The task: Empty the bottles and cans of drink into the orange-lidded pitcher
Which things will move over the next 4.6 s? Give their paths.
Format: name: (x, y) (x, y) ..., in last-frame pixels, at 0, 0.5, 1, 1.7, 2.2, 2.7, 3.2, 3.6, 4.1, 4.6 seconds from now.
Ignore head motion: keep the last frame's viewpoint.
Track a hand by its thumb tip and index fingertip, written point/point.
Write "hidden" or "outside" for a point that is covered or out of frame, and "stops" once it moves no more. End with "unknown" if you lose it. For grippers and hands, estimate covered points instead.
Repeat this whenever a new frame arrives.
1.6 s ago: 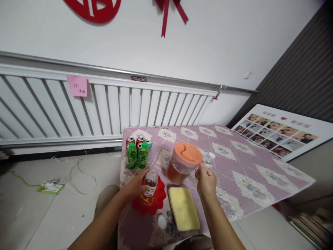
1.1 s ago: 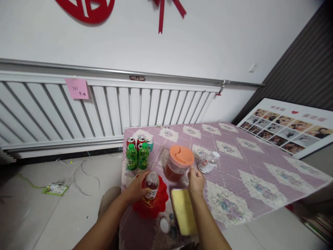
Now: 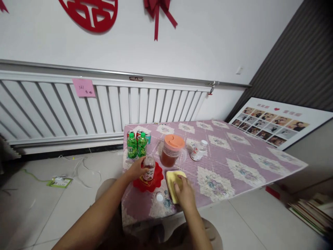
white bottle cap: (160, 197) (160, 197) (159, 196) (157, 160) (154, 155) (150, 156) stops
right hand: (176, 181)/(177, 176) (169, 187)/(172, 180) (159, 201)/(158, 190) (157, 163)/(155, 157) (155, 159)/(152, 152) (154, 159)/(146, 156) (151, 160)/(148, 157) (149, 160)/(150, 156) (147, 160)/(149, 154) (150, 159)/(148, 151)

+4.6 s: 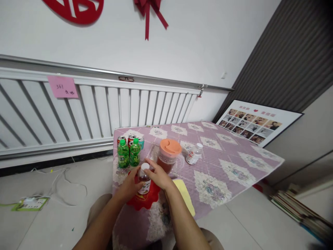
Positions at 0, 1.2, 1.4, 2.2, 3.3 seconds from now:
yellow cloth: (184, 197) (184, 197) (184, 197) (184, 197) (172, 197)
right hand: (144, 170)/(143, 160) (148, 168)/(146, 163) (152, 166)/(151, 162) (144, 169)/(144, 162) (171, 190)/(177, 181)

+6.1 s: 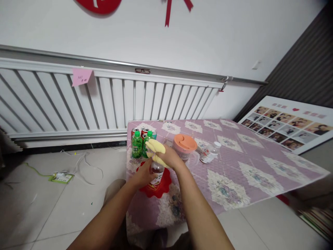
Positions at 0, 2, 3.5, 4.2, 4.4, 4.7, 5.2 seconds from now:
clear plastic bottle with white label: (157, 172) (155, 171) (156, 169) (156, 169) (156, 169) (157, 169) (153, 160)
white bottle cap: hidden (157, 159) (158, 159) (158, 159) (158, 158) (157, 159) (151, 148)
yellow cloth: (156, 151) hidden (167, 151) (172, 172) (178, 173) (176, 172) (168, 175)
left hand: (156, 175)/(156, 158) (154, 173)/(153, 159) (156, 175)/(155, 159) (158, 175)/(155, 158) (159, 173)/(154, 156) (161, 174)/(159, 158) (159, 165)/(155, 151)

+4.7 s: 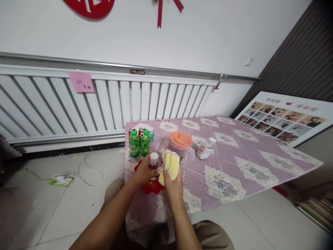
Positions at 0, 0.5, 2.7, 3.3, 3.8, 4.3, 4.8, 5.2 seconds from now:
clear plastic bottle with white label: (153, 166) (150, 157) (153, 165) (151, 167) (152, 167) (151, 166) (151, 159) (148, 155)
white bottle cap: (154, 156) (147, 146) (154, 153) (153, 158) (154, 159) (154, 159) (149, 149) (143, 145)
yellow cloth: (171, 167) (163, 170) (165, 167) (161, 163) (163, 166) (164, 165) (163, 169) (163, 168)
left hand: (158, 171)/(156, 156) (155, 162)/(151, 149) (155, 167)/(153, 154) (152, 171)/(151, 158) (153, 173)/(152, 155) (156, 174)/(156, 157) (155, 165)/(150, 151) (154, 156)/(146, 147)
right hand: (165, 170)/(172, 160) (161, 174)/(163, 163) (160, 171)/(165, 159) (157, 166)/(162, 156) (160, 170)/(163, 160) (159, 168)/(163, 159) (159, 172)/(163, 160) (158, 173)/(165, 162)

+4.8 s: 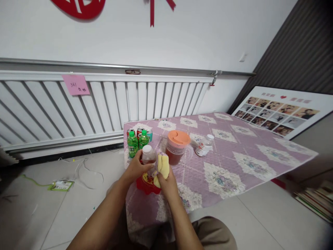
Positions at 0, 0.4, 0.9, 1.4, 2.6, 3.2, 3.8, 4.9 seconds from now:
clear plastic bottle with white label: (149, 159) (147, 155) (150, 158) (148, 157) (165, 174) (216, 168) (219, 160) (216, 153)
white bottle cap: (147, 149) (141, 145) (143, 145) (141, 144) (167, 163) (229, 158) (228, 151) (224, 145)
yellow cloth: (162, 168) (162, 168) (166, 170) (162, 182) (181, 186) stops
left hand: (154, 165)/(149, 151) (153, 156)/(144, 148) (154, 160)/(147, 148) (152, 157)/(144, 146) (165, 181)/(163, 160) (152, 178)/(149, 164) (144, 184)/(140, 169) (144, 183)/(141, 169)
right hand: (158, 172)/(162, 159) (158, 173)/(164, 162) (165, 166)/(160, 162) (168, 175)/(158, 178) (162, 188)/(164, 167) (207, 174)/(213, 171) (212, 164)/(217, 162) (209, 160)/(216, 156)

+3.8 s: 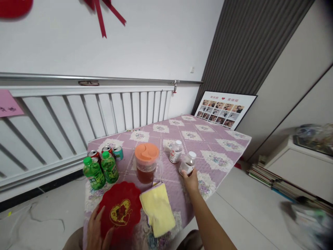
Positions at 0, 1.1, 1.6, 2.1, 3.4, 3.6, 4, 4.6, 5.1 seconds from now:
clear plastic bottle with white label: (187, 164) (184, 157) stops
white bottle cap: (192, 155) (188, 149) stops
green plastic bottle: (110, 167) (110, 167) (110, 167) (110, 167) (107, 168) (111, 166) (124, 195) (132, 211) (131, 213)
left hand: (110, 224)/(104, 203) (109, 223)/(104, 203) (111, 221)/(104, 204) (111, 220)/(103, 204) (109, 219)/(102, 202) (108, 218)/(100, 203) (112, 221)/(97, 206) (117, 218)/(121, 199) (118, 220)/(121, 200)
right hand: (182, 169)/(187, 166) (180, 165)/(186, 159) unknown

